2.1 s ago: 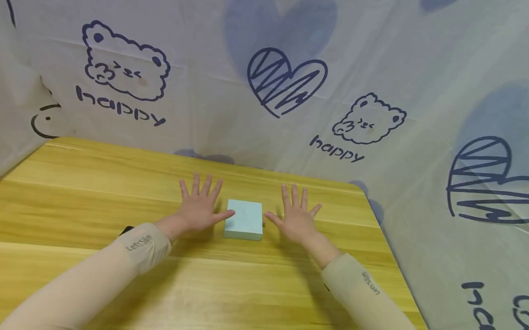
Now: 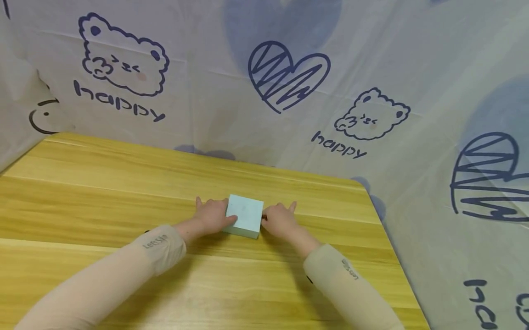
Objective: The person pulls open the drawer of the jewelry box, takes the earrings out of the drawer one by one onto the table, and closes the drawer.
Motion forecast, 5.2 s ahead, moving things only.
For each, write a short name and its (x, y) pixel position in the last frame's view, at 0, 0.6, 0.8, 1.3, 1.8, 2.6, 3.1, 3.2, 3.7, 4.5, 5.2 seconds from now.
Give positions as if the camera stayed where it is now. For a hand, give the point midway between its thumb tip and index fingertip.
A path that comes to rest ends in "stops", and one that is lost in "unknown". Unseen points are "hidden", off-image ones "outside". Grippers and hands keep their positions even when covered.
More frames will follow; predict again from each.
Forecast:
light blue jewelry box sleeve: (244, 215) (238, 212) (238, 213) (237, 212) (230, 208) (225, 207) (221, 205) (219, 205) (212, 203) stops
left hand: (232, 206) (231, 210) (231, 210) (231, 210) (224, 207) (218, 206) (214, 204) (214, 204) (207, 201) (241, 208) (244, 212)
right hand: (260, 217) (253, 215) (254, 215) (262, 212) (271, 210) (275, 212) (276, 213) (276, 213) (275, 214) (274, 216) (268, 200)

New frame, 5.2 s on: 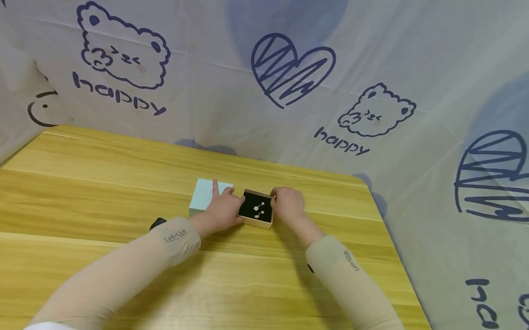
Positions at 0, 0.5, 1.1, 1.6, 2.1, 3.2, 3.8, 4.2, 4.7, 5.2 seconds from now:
silver drop earring: (259, 206) (259, 206) (258, 207) (257, 207) (258, 205) (277, 192) (292, 193) (293, 204) stops
right hand: (270, 196) (260, 202) (260, 203) (259, 201) (259, 199) (276, 188) (290, 192) (291, 199) (293, 202) (295, 203)

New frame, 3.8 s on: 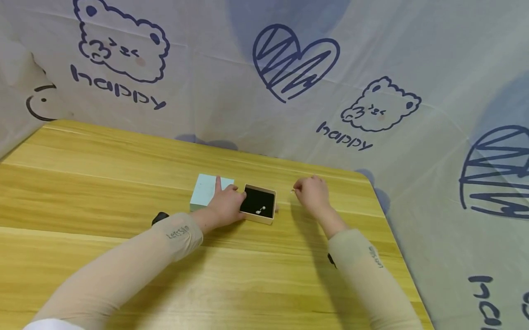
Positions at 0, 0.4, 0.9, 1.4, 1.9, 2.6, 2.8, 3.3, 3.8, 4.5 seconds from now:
silver drop earring: (293, 190) (295, 200) stops
silver drop earring: (260, 210) (260, 210) (260, 210) (260, 210) (260, 210) (260, 210) (259, 212) (260, 211) (260, 210) (274, 199)
right hand: (292, 188) (293, 195) (294, 199) (297, 199) (279, 194) (260, 206) (260, 206) (260, 206) (261, 203) (272, 192)

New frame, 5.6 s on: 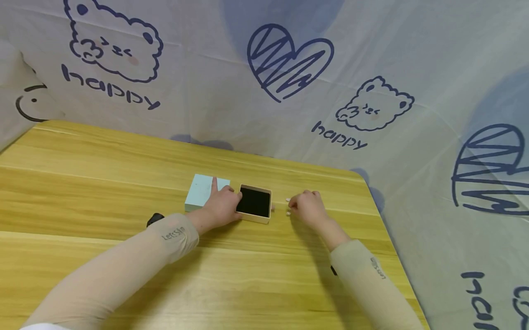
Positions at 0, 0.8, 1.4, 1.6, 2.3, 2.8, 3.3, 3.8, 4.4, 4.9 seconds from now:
left hand: (242, 205) (242, 205) (242, 204) (243, 204) (242, 195) (212, 187) (208, 190) stops
right hand: (287, 205) (290, 208) (291, 203) (291, 202) (287, 191) (276, 193) (267, 196) (260, 198) (253, 195) (250, 198)

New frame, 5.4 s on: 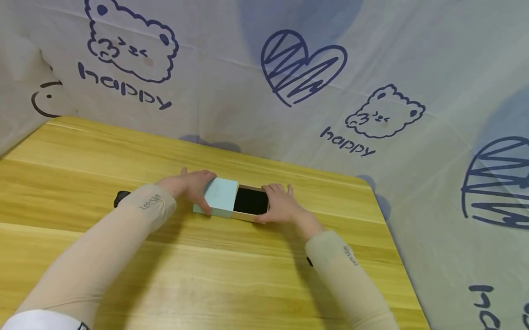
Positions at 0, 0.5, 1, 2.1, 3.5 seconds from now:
light blue jewelry box sleeve: (217, 196) (216, 197) (216, 196) (222, 200) (233, 203)
left hand: (215, 191) (216, 191) (216, 191) (221, 194) (228, 197)

